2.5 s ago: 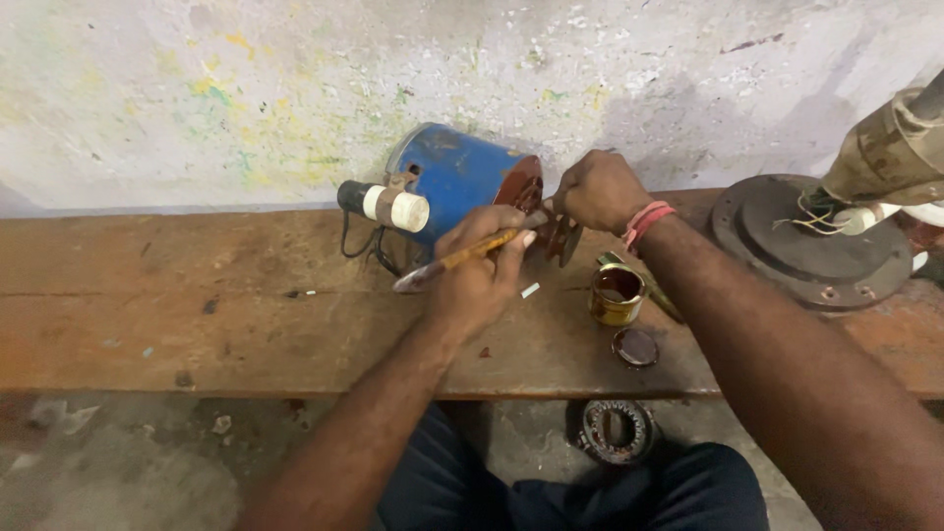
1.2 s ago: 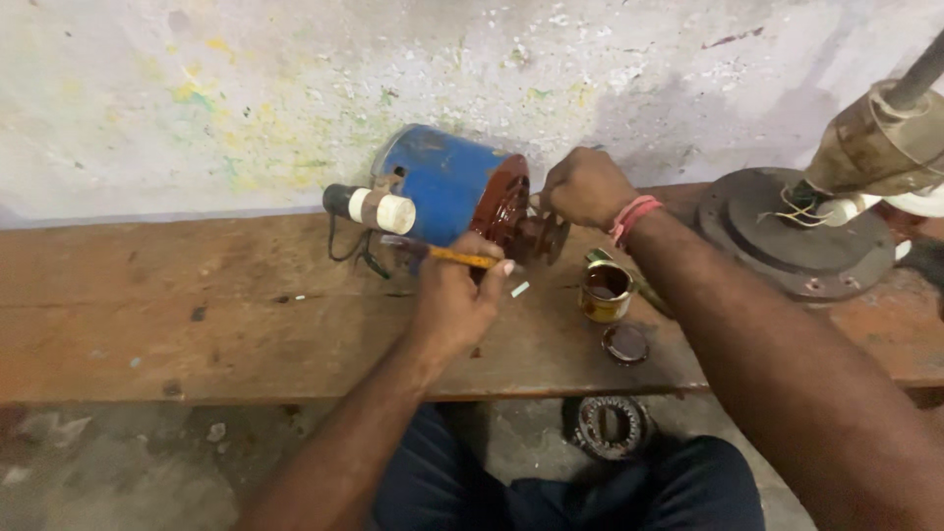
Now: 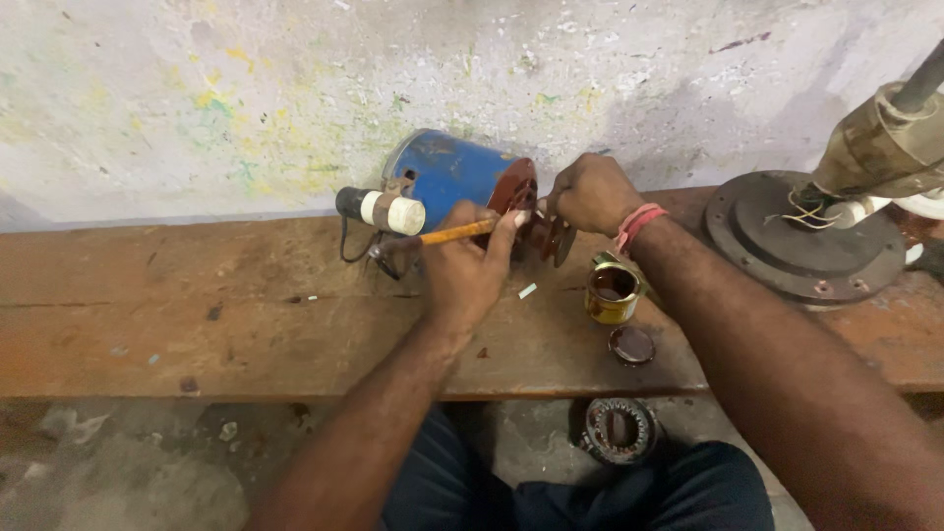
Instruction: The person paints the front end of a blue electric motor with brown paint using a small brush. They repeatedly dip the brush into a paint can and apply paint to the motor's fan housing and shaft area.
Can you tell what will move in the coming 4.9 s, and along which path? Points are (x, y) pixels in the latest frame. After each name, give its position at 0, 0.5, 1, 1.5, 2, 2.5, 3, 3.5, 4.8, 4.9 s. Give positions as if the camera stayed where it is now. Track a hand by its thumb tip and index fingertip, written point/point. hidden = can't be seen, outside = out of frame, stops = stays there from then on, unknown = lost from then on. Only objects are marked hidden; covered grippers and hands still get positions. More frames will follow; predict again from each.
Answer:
small paintbrush with orange handle: (454, 233) (455, 219) (479, 265) (500, 331) (563, 398) (736, 270) (771, 250) (782, 266) (794, 306) (802, 288)
left hand: (516, 217)/(493, 229) (517, 222)/(496, 234) (528, 239)/(505, 247) (537, 285)/(517, 283) (540, 375)/(540, 325) (523, 304)/(515, 292) (519, 318)/(512, 314) (527, 322)/(517, 318) (519, 318)/(510, 312) (496, 317)/(488, 307)
right hand: (548, 203)/(556, 201) (557, 200)/(556, 201) (550, 204)/(559, 203) (553, 199)/(555, 201) (555, 405)/(551, 360) (695, 279)/(717, 239) (737, 260)/(746, 238) (767, 260)/(781, 246) (843, 305)/(836, 304) (863, 289)/(844, 271)

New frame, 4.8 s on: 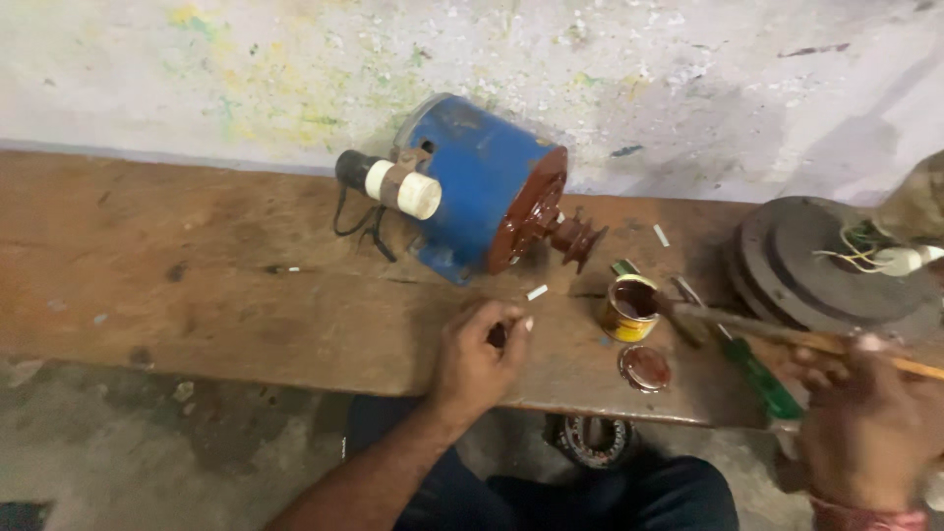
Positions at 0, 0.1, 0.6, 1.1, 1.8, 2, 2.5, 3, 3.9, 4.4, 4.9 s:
small paintbrush with orange handle: (811, 342) (826, 326) (696, 210) (669, 240) (558, 154) (576, 134) (674, 126) (684, 187) (741, 130) (789, 215) (779, 371)
left hand: (523, 323)/(514, 316) (500, 321)/(491, 309) (413, 306)/(399, 298) (414, 305)/(401, 299) (412, 303)/(400, 298) (414, 302)/(402, 299) (417, 308)/(404, 301) (417, 312)/(406, 306) stops
right hand: (866, 349)/(856, 346) (895, 337)/(874, 315) (652, 220)/(655, 209) (614, 233)/(615, 235) (572, 162)/(553, 155) (580, 149)/(570, 148) (630, 165)/(618, 150) (652, 187)/(662, 166) (718, 149)/(724, 130) (803, 207)/(815, 206) (764, 349)/(777, 349)

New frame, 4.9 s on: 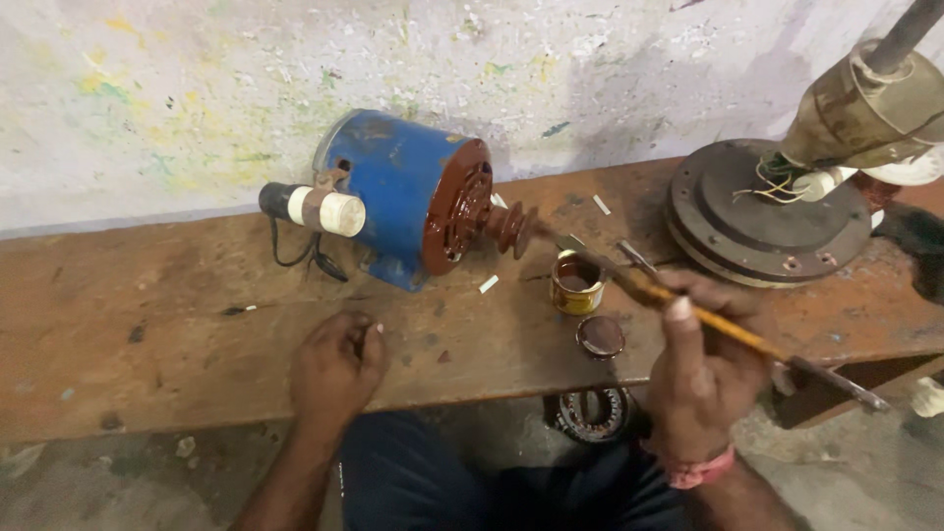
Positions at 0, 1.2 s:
right hand: (684, 295)/(696, 293) (673, 306)/(672, 294)

